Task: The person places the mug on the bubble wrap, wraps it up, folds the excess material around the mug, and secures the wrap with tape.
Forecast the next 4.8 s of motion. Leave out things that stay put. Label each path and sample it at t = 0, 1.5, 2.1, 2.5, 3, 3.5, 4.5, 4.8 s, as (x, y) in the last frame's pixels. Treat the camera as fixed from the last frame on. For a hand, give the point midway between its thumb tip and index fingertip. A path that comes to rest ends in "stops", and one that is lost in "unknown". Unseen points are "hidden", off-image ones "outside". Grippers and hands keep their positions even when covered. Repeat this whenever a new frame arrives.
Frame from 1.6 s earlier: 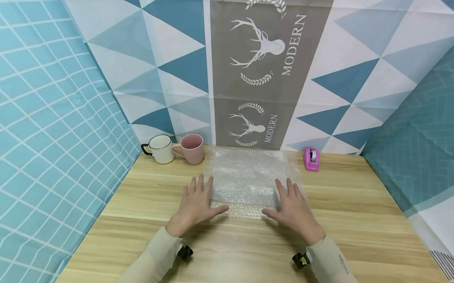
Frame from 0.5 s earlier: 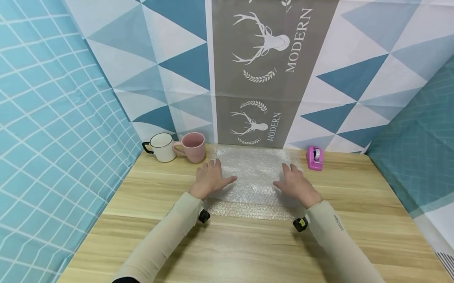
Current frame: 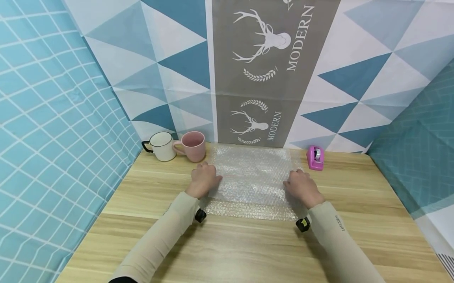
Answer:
bubble wrap sheet: (253, 181) (254, 200) (254, 203) (253, 212) (253, 219) stops
left hand: (212, 177) (209, 204) (209, 208) (205, 217) (202, 224) (201, 223) (209, 192) (207, 190)
right hand: (285, 185) (296, 211) (297, 214) (301, 223) (301, 231) (298, 227) (286, 199) (285, 200)

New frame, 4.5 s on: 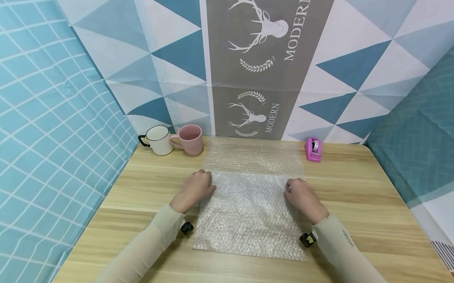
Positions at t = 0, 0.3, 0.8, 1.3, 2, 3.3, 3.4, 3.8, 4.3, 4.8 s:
pink mug: (190, 139) (190, 139) (190, 139) (190, 139) (191, 139) (192, 138) (195, 139) (218, 157) (245, 189) (250, 196)
left hand: (207, 186) (205, 184) (187, 141) (182, 127) (175, 142) (171, 146) (174, 146) (194, 162) (224, 190) (227, 198)

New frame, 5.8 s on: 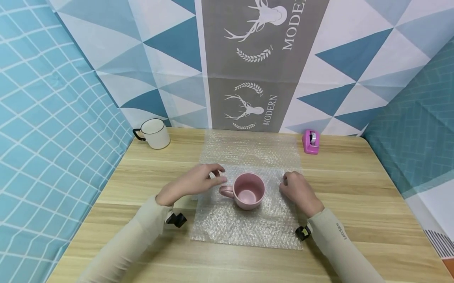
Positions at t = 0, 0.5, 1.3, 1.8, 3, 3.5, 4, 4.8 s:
left hand: (221, 177) (203, 149) (205, 167) (214, 163) (241, 187) (238, 176) (233, 181) (234, 181)

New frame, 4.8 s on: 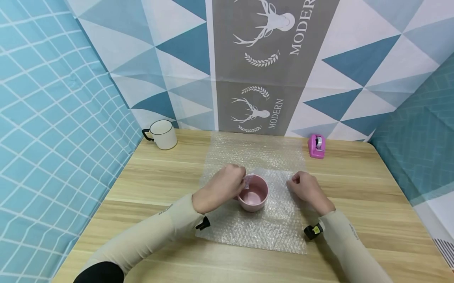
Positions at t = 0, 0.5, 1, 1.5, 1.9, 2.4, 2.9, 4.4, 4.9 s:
left hand: (240, 182) (239, 181) (240, 181) (240, 182) (240, 180) (241, 180) (241, 180) (252, 186) (249, 183)
right hand: (288, 184) (287, 169) (287, 180) (289, 181) (291, 184) (292, 183) (273, 183) (259, 189) (257, 188)

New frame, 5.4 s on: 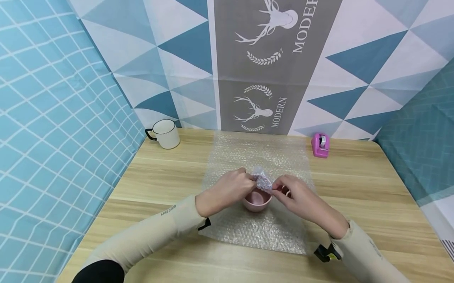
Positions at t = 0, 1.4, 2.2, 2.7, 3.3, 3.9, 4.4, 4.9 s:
bubble wrap sheet: (256, 213) (256, 213) (253, 213) (252, 212) (246, 210) stops
right hand: (270, 194) (302, 244) (284, 209) (277, 203) (276, 206) (260, 193) (256, 199) (257, 203)

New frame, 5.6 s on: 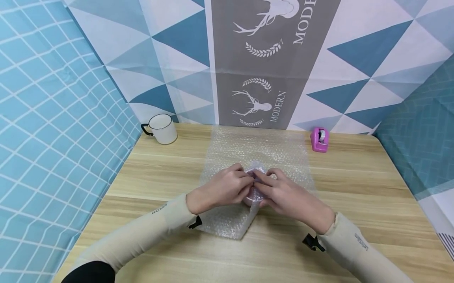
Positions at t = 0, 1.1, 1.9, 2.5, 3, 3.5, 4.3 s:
bubble wrap sheet: (241, 206) (237, 204) (240, 202) (246, 200) (252, 197) stops
left hand: (248, 186) (200, 202) (213, 222) (233, 206) (249, 188) (250, 185) (252, 183)

